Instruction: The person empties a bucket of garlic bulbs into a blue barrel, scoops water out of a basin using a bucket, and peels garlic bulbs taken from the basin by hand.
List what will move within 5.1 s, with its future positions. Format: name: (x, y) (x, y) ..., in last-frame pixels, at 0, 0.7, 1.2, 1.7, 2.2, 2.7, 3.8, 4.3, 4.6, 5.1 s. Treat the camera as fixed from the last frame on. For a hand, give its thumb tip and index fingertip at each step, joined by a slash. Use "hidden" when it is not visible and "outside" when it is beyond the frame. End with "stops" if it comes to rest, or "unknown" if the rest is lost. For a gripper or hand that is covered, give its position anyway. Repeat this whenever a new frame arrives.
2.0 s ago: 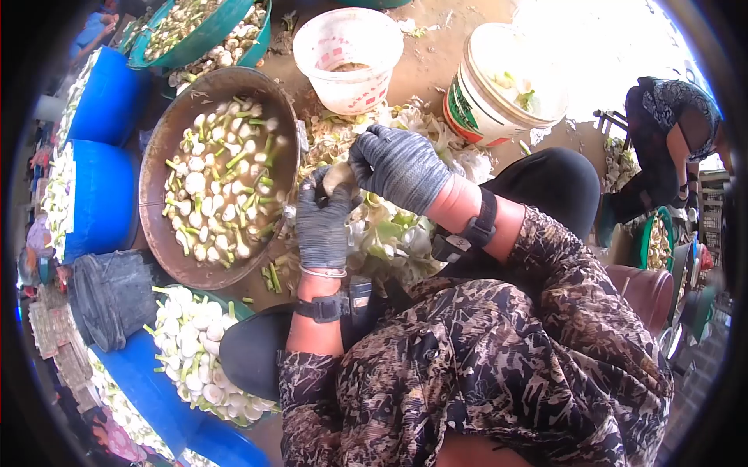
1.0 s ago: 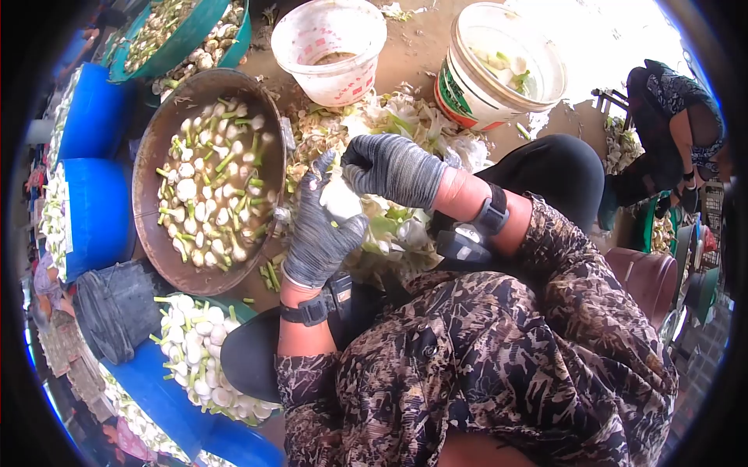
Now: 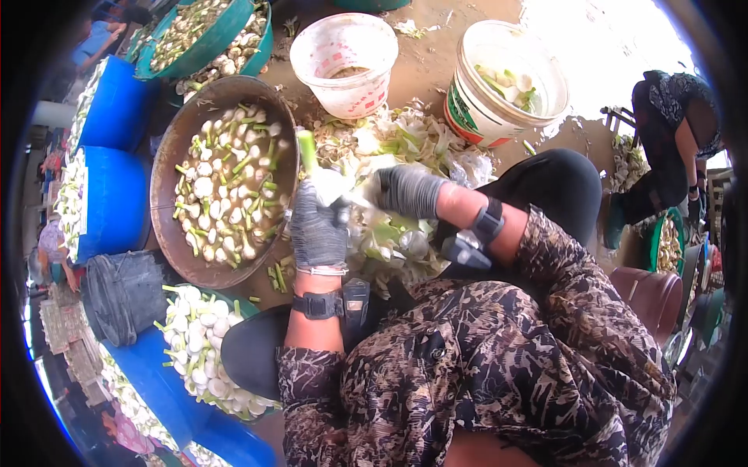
white garlic bulb with green stem: (327, 184) (336, 39) hidden hidden hidden hidden hidden hidden hidden hidden
white garlic bulb with green stem: hidden hidden hidden (273, 179) (206, 206) (254, 187) (342, 195) (280, 203) (329, 206) (312, 174)
left hand: (308, 178)/(331, 172) (348, 193)/(338, 176) (253, 203)/(250, 192) (256, 187)/(281, 168) (201, 212)/(199, 203) (251, 193)/(250, 177) (352, 200)/(333, 160) (253, 190)/(280, 180) (318, 180)/(333, 183) (321, 181)/(312, 164)
right hand: (375, 201)/(380, 198) (331, 48)/(337, 30) (267, 190)/(266, 178) (290, 145)/(290, 151) (221, 165)/(218, 155) (274, 161)/(275, 155) (351, 162)/(356, 154) (363, 219)/(359, 198) (346, 172)/(344, 181) (346, 177)/(341, 161)

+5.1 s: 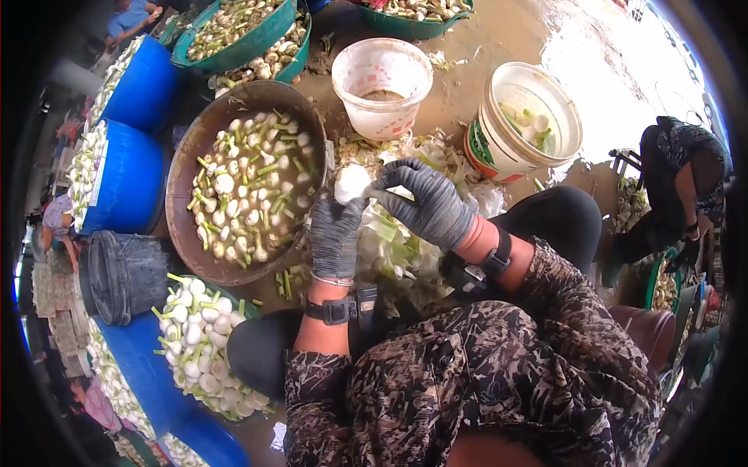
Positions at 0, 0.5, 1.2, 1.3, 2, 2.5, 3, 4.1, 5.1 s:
white garlic bulb with green stem: (352, 184) (375, 198) (422, 113) (415, 86) hidden hidden hidden hidden hidden
white garlic bulb with green stem: hidden hidden hidden hidden hidden hidden (273, 188) (330, 196) (347, 206)
left hand: (357, 193)/(349, 176) (380, 212)/(372, 183) (356, 197)/(346, 179) (357, 197)/(350, 181) (364, 189)/(364, 180) (269, 208)/(270, 196) (266, 210)/(284, 199) (320, 207)/(328, 187) (344, 208)/(343, 176)
right hand: (385, 192)/(381, 176) (396, 181)/(400, 175) (416, 169)/(409, 152) (413, 112)/(408, 115) (398, 93)/(399, 97) (293, 200)/(291, 193) (274, 206)/(264, 178) (395, 153)/(397, 147) (377, 174)/(381, 173)

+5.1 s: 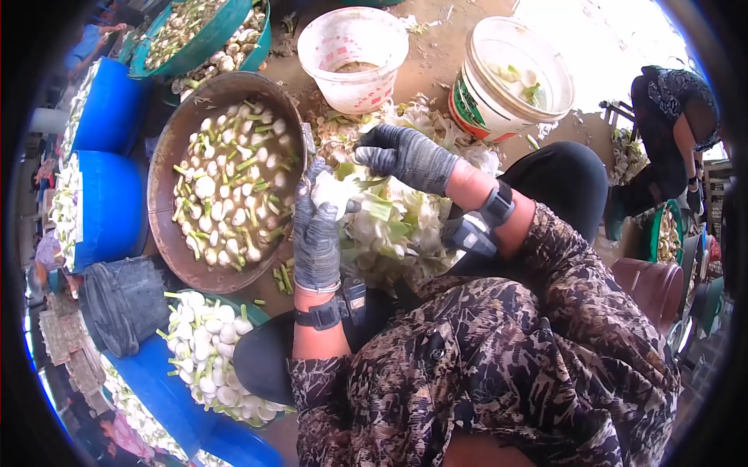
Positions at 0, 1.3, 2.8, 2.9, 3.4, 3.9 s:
white garlic bulb with green stem: (332, 195) (359, 173) (454, 47) hidden hidden hidden
left hand: (328, 198)/(322, 161) (375, 178)/(352, 150) (373, 175)/(355, 157) (354, 177)/(340, 158) (237, 226)/(238, 211) (257, 212)/(251, 206)
right hand: (360, 152)/(365, 150) (369, 163)/(378, 155) (466, 46)/(464, 35) (492, 21)/(494, 11) (259, 183)/(266, 174) (262, 193)/(252, 176)

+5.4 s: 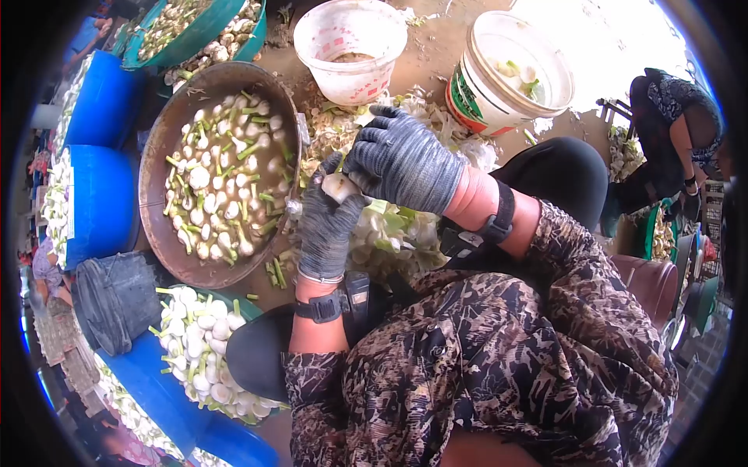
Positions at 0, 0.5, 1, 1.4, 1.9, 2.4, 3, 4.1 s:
white garlic bulb with green stem: (339, 187) (348, 184) (350, 178) (310, 172) (492, 38) hidden hidden hidden
white garlic bulb with green stem: hidden hidden hidden hidden hidden hidden (263, 174) (320, 162)
left hand: (361, 197)/(346, 161) (361, 188)/(340, 151) (349, 178)/(340, 152) (293, 159)/(310, 167) (335, 171)/(327, 150) (248, 196)/(255, 180) (255, 186)/(268, 172) (319, 170)/(308, 153)
right hand: (363, 171)/(359, 160) (360, 179)/(363, 163) (364, 164)/(370, 167) (401, 207)/(402, 198) (480, 51)/(478, 38) (248, 163)/(264, 167) (272, 196)/(249, 158) (370, 104)/(376, 110)

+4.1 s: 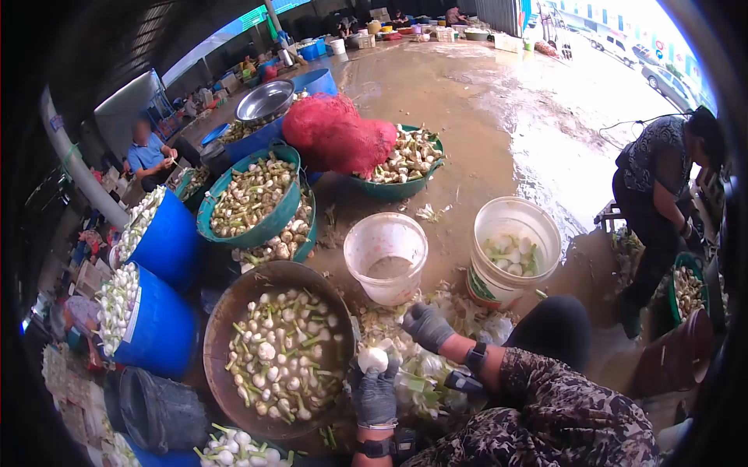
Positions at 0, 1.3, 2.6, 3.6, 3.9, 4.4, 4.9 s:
white garlic bulb with green stem: (373, 360) (384, 362) (396, 373) hidden hidden hidden hidden
white garlic bulb with green stem: hidden hidden hidden hidden hidden (334, 369) (378, 358)
left hand: (373, 364)/(365, 353) (388, 365)/(386, 350) (375, 360)/(391, 348) (351, 377)/(347, 366) (309, 388)/(312, 381) (316, 377)/(336, 366) (379, 356)/(375, 348)
right hand: (404, 315)/(409, 317) (396, 360)/(394, 353) (410, 370)/(409, 369) (327, 336)/(340, 331) (332, 368)/(325, 359) (352, 363)/(340, 359) (393, 348)/(398, 346)

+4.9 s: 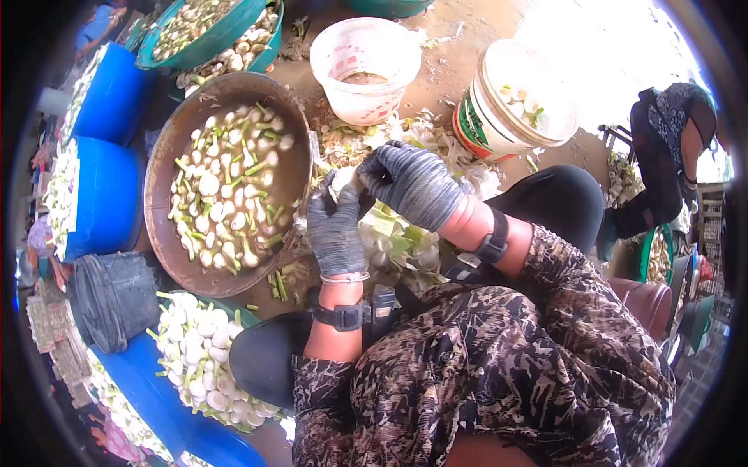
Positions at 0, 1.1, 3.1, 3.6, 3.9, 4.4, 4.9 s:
white garlic bulb with green stem: (345, 183) (361, 200) (518, 66) hidden hidden hidden hidden
white garlic bulb with green stem: hidden hidden hidden hidden (258, 200) (329, 192) (355, 199)
left hand: (346, 181)/(341, 170) (374, 202)/(363, 170) (418, 232)/(408, 212) (254, 227)/(257, 214) (253, 223)/(258, 209) (330, 202)/(331, 184) (364, 199)/(352, 184)
right hand: (368, 171)/(375, 168) (380, 184)/(378, 175) (507, 49)/(518, 42) (283, 205)/(286, 201) (282, 202)/(281, 193) (360, 178)/(350, 167) (378, 185)/(384, 178)

